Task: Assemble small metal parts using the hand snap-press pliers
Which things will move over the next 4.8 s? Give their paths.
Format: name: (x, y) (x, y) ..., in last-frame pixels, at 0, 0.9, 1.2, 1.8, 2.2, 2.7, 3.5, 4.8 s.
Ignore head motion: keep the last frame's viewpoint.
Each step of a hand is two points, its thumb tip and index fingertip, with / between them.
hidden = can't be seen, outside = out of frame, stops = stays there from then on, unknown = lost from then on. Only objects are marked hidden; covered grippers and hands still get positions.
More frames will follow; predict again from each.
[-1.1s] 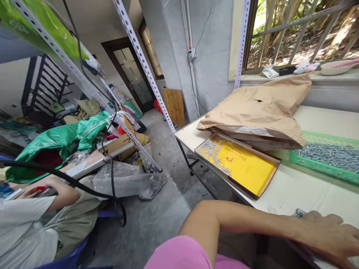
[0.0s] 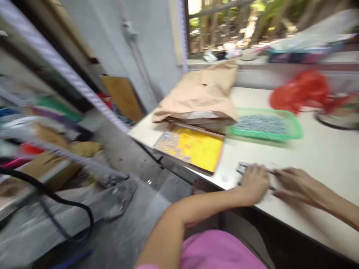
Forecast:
left hand: (272, 187)/(270, 181) (293, 218)/(290, 198) (205, 150)/(206, 150) (179, 148)/(180, 148) (219, 152)/(216, 153) (256, 174)/(242, 177) (251, 181)/(242, 181) (254, 187)/(243, 186)

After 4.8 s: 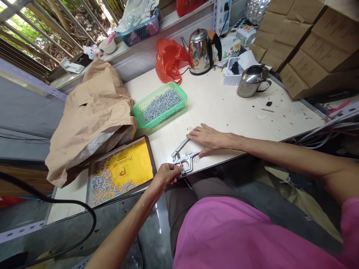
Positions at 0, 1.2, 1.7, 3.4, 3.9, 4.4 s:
silver snap-press pliers: (184, 156) (192, 153) (180, 159) (166, 179) stops
left hand: (186, 167)/(180, 175) (193, 155)/(191, 153) (209, 170)/(205, 158) (115, 190)/(120, 189) (117, 178)/(120, 176) (129, 173)/(131, 169)
right hand: (199, 157)/(189, 139) (197, 152)/(198, 151) (193, 139)/(194, 139) unknown

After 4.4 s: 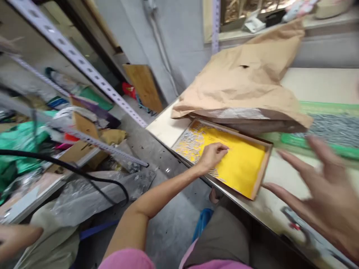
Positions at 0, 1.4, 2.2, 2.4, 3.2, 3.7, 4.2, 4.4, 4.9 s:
silver snap-press pliers: (297, 228) (314, 214) (309, 213) (309, 213) (348, 230) (339, 225) (307, 206) (310, 208) (330, 217)
left hand: (225, 152)/(228, 151) (314, 227)/(289, 222) (315, 234)/(292, 225) (314, 233)/(291, 226) (332, 239)/outside (341, 233)/(334, 222) outside outside (236, 174)/(237, 172)

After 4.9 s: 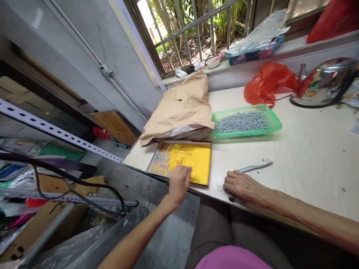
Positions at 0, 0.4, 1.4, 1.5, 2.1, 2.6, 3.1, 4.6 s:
silver snap-press pliers: (248, 178) (247, 186) (247, 179) (247, 178) (249, 177) (248, 178) (245, 180) (258, 185)
left hand: (191, 173)/(194, 171) (170, 157)/(169, 158) (243, 186)/(235, 189) (246, 186)/(236, 191) (248, 188)/(235, 191) (248, 192)/(237, 194) (247, 192)/(237, 195) (265, 196)/(256, 182)
right hand: (227, 186)/(229, 190) (247, 126)/(244, 122) (273, 189)/(270, 192) (274, 189)/(272, 192) (277, 190)/(272, 193) (277, 191)/(272, 194) (268, 193)/(256, 161) unknown

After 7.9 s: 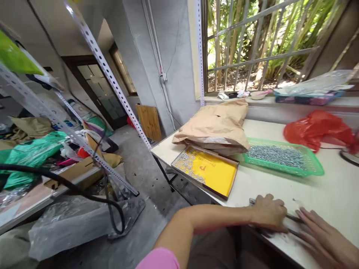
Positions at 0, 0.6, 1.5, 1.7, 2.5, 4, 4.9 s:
silver snap-press pliers: (283, 218) (287, 214) (265, 202) (261, 200) (266, 207) (267, 199) (268, 203)
left hand: (295, 235)/(284, 217) (289, 216)/(283, 211) (253, 208)/(255, 208) (253, 209)/(253, 210) (253, 165)/(252, 168) (273, 205)/(260, 206) (268, 214)/(255, 213)
right hand: (306, 239)/(299, 215) (300, 217)/(300, 218) (292, 215)/(284, 213) (289, 212)/(282, 211) (291, 223)/(283, 215) (293, 215)/(287, 210) (296, 220)/(291, 220)

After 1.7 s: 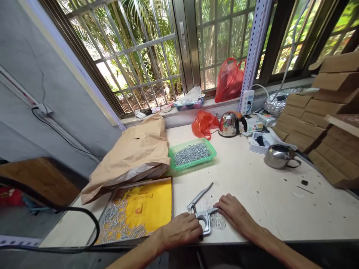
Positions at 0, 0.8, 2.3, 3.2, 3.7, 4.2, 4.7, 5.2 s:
left hand: (198, 232)/(199, 232) (181, 184)/(183, 185) (206, 218)/(201, 223) (208, 227)/(201, 236) (210, 228)/(202, 237) (211, 228)/(202, 237) (210, 227)/(203, 236) (205, 222)/(202, 228)
right hand: (218, 208)/(216, 210) (223, 218)/(218, 211) (221, 208)/(217, 205) (224, 211)/(223, 212) (210, 188)/(212, 191) (208, 184)/(208, 187) (217, 214)/(213, 193) (219, 216)/(220, 201)

